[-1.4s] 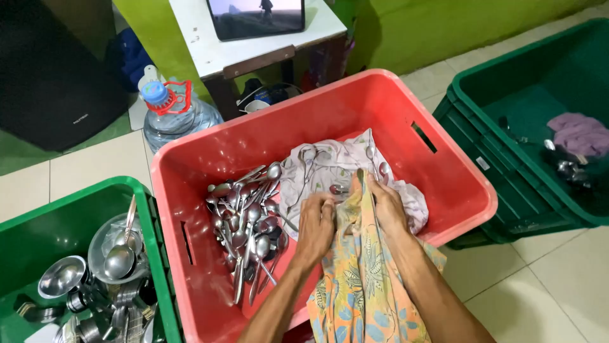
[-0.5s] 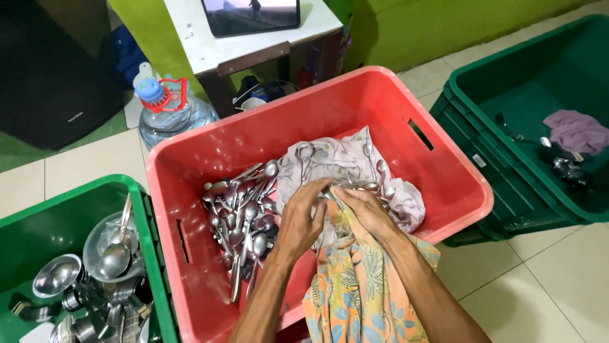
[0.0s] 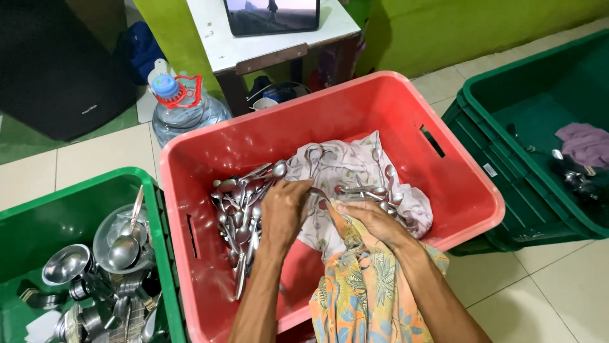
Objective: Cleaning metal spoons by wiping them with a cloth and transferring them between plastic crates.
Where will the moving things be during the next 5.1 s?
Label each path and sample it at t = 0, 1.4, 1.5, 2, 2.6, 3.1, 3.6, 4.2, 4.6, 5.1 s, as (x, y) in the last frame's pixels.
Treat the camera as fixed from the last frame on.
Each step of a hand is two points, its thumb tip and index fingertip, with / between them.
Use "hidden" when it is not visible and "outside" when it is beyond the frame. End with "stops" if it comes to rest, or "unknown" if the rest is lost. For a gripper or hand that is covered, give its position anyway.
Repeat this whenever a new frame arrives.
orange floral cloth: (369, 286) (378, 286) (373, 283) (374, 288) (374, 293) (370, 292) (371, 275) (378, 276) (373, 271) (364, 275)
small metal spoon: (319, 193) (329, 198) (332, 198) (317, 205) hidden hidden hidden hidden hidden hidden
small metal spoon: hidden hidden hidden hidden (333, 200) (333, 200) (341, 198) (365, 198) (356, 194) (340, 201)
left hand: (303, 194)/(312, 189) (318, 188)/(335, 195) (325, 191)/(335, 199) (299, 179)/(308, 177) (241, 225)/(237, 214) (309, 198)/(307, 194) (323, 188)/(321, 196) (344, 209)/(348, 216) (337, 211)/(344, 216) (343, 216)/(343, 225)
right hand: (343, 206)/(336, 212) (339, 211)/(326, 211) (347, 201)/(338, 197) (331, 222)/(337, 226) (375, 225)/(382, 226) (373, 226)/(380, 232) (375, 213)/(369, 212) (375, 191)/(364, 177) (390, 177)/(388, 167) (360, 183)/(359, 187)

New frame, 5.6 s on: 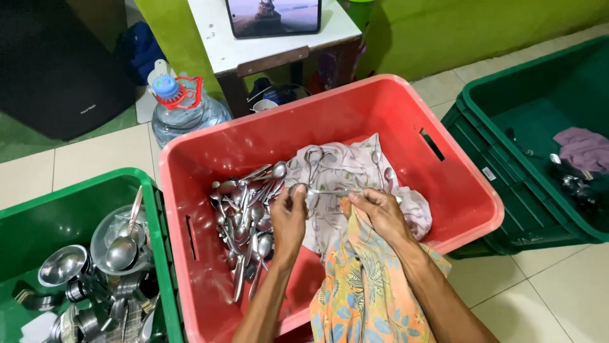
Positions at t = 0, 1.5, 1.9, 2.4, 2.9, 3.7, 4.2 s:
small metal spoon: (322, 191) (341, 199) (346, 200) (337, 206) (333, 205) (327, 203) hidden
left hand: (301, 190)/(307, 202) (333, 214)/(341, 226) (336, 216)/(343, 230) (328, 207)/(335, 214) (342, 219)/(341, 216) (317, 192)/(328, 199) (256, 198)/(243, 189)
right hand: (355, 198)/(353, 202) (351, 206)/(339, 203) (360, 202)/(350, 195) (352, 209)/(337, 200) (352, 198)/(350, 189) (329, 219)/(329, 224) (331, 264)/(336, 269)

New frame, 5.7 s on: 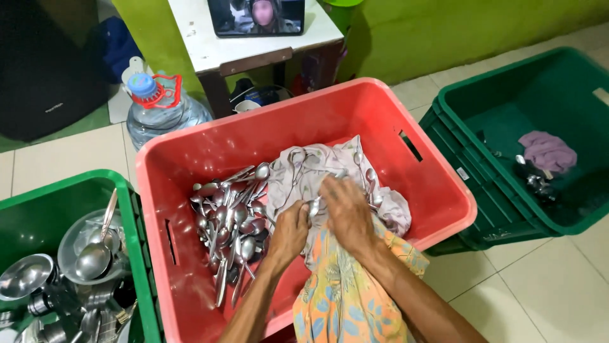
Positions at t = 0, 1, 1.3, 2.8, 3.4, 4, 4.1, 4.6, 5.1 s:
orange floral cloth: (350, 286) (354, 289) (356, 289) (355, 292) (356, 290) (360, 296) (358, 296) (354, 302) (349, 301)
small metal spoon: (317, 203) (307, 211) (305, 206) (317, 195) (319, 213) (326, 197) (325, 206) (248, 206) hidden
left hand: (306, 209)/(313, 216) (293, 212)/(299, 211) (296, 203)/(297, 203) (307, 211)/(318, 216) (312, 215)/(318, 226) (317, 214)/(325, 210) (319, 214)/(327, 215) (231, 192)/(245, 203) (326, 201)/(331, 193)
right hand: (334, 213)/(319, 190) (323, 223)/(324, 229) (327, 217)/(328, 227) (324, 212)/(313, 212) (328, 203)/(326, 203) (323, 207)/(318, 203) (330, 193)/(326, 194) (334, 247)/(334, 249) (332, 265)/(338, 259)

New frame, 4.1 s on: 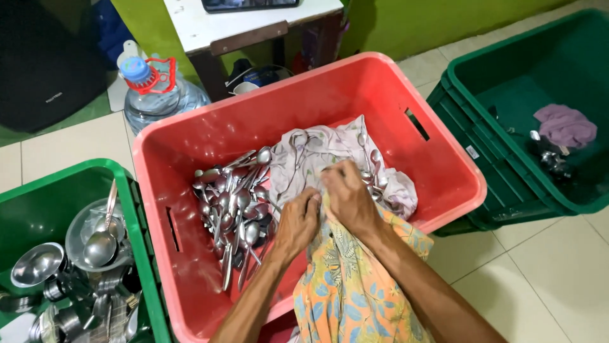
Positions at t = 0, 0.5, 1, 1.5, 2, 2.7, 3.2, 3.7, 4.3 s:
orange floral cloth: (354, 281) (352, 286) (347, 285) (350, 272) (351, 275) (347, 272) (346, 262) (348, 264) (352, 265)
small metal spoon: (321, 191) (242, 191) hidden hidden hidden hidden hidden hidden hidden
large metal spoon: hidden hidden hidden hidden hidden hidden (314, 159) (318, 170) (318, 185)
left hand: (315, 198)/(323, 200) (225, 177)/(240, 187) (324, 185)/(329, 177) (353, 198)/(372, 190) (337, 181)/(335, 175) (355, 165)/(348, 160) (300, 184)/(308, 193) (303, 192)/(309, 202) (310, 200)/(315, 211)
right hand: (326, 177)/(322, 179) (332, 232)/(332, 233) (330, 249)/(337, 243) (323, 256)/(328, 241) (327, 254)/(333, 246) (328, 247)/(332, 240) (345, 173)/(341, 162) (325, 171)/(324, 171) (330, 173)/(329, 171)

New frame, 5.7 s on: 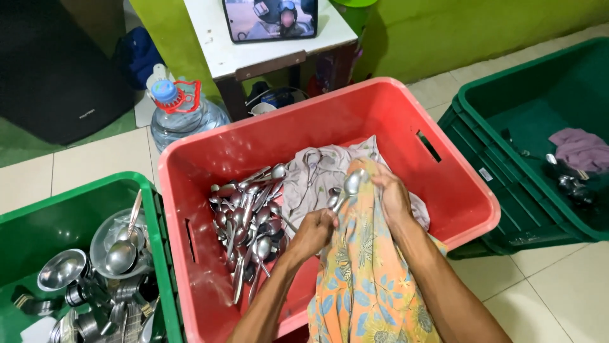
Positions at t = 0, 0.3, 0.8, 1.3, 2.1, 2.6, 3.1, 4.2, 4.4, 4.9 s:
orange floral cloth: (367, 272) (367, 274) (368, 278) (367, 271) (371, 287) (373, 292) (369, 287) (358, 282) (359, 283) (359, 287)
large metal spoon: (347, 192) (344, 203) (345, 204) (345, 181) (332, 186) (314, 224) hidden (314, 173) (284, 185) (275, 187)
left hand: (330, 216)/(337, 231) (336, 219)/(339, 232) (333, 217)/(342, 230) (334, 211)/(347, 224) (353, 224)/(335, 249) (302, 236)/(309, 230) (297, 212)/(304, 211) (314, 198)/(317, 196) (294, 185)/(312, 189) (279, 185)/(299, 193)
right hand: (373, 180)/(369, 159) (358, 184)/(353, 167) (375, 169)/(373, 184) (364, 170)/(352, 176) (343, 193)/(341, 197) (332, 228)/(332, 230) (345, 190)/(334, 189) (320, 205)/(313, 204) (313, 216)/(305, 217) (309, 218)/(312, 230)

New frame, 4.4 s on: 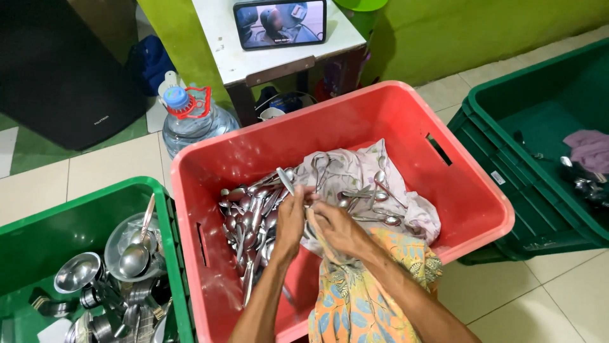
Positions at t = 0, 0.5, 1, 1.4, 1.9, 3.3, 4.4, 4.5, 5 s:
orange floral cloth: (366, 288) (366, 291) (366, 290) (369, 282) (367, 283) (362, 280) (368, 299) (364, 298) (367, 311)
large metal spoon: (290, 188) (281, 190) (274, 191) (278, 190) (310, 191) (342, 170) (271, 196) (281, 199) (274, 182)
left hand: (300, 189)/(318, 192) (285, 188)/(305, 196) (276, 193)/(295, 193) (274, 191)/(297, 191) (310, 199)/(324, 206) (343, 226)/(326, 214) (265, 190)/(279, 190) (278, 193)/(289, 190) (273, 189)/(278, 187)
right hand: (320, 219)/(312, 220) (315, 221)/(319, 234) (320, 215)/(318, 225) (300, 241)/(295, 224) (347, 193)/(340, 194) (341, 192)/(333, 192) (317, 241)/(318, 247) (319, 222)/(319, 225) (342, 257)/(348, 254)

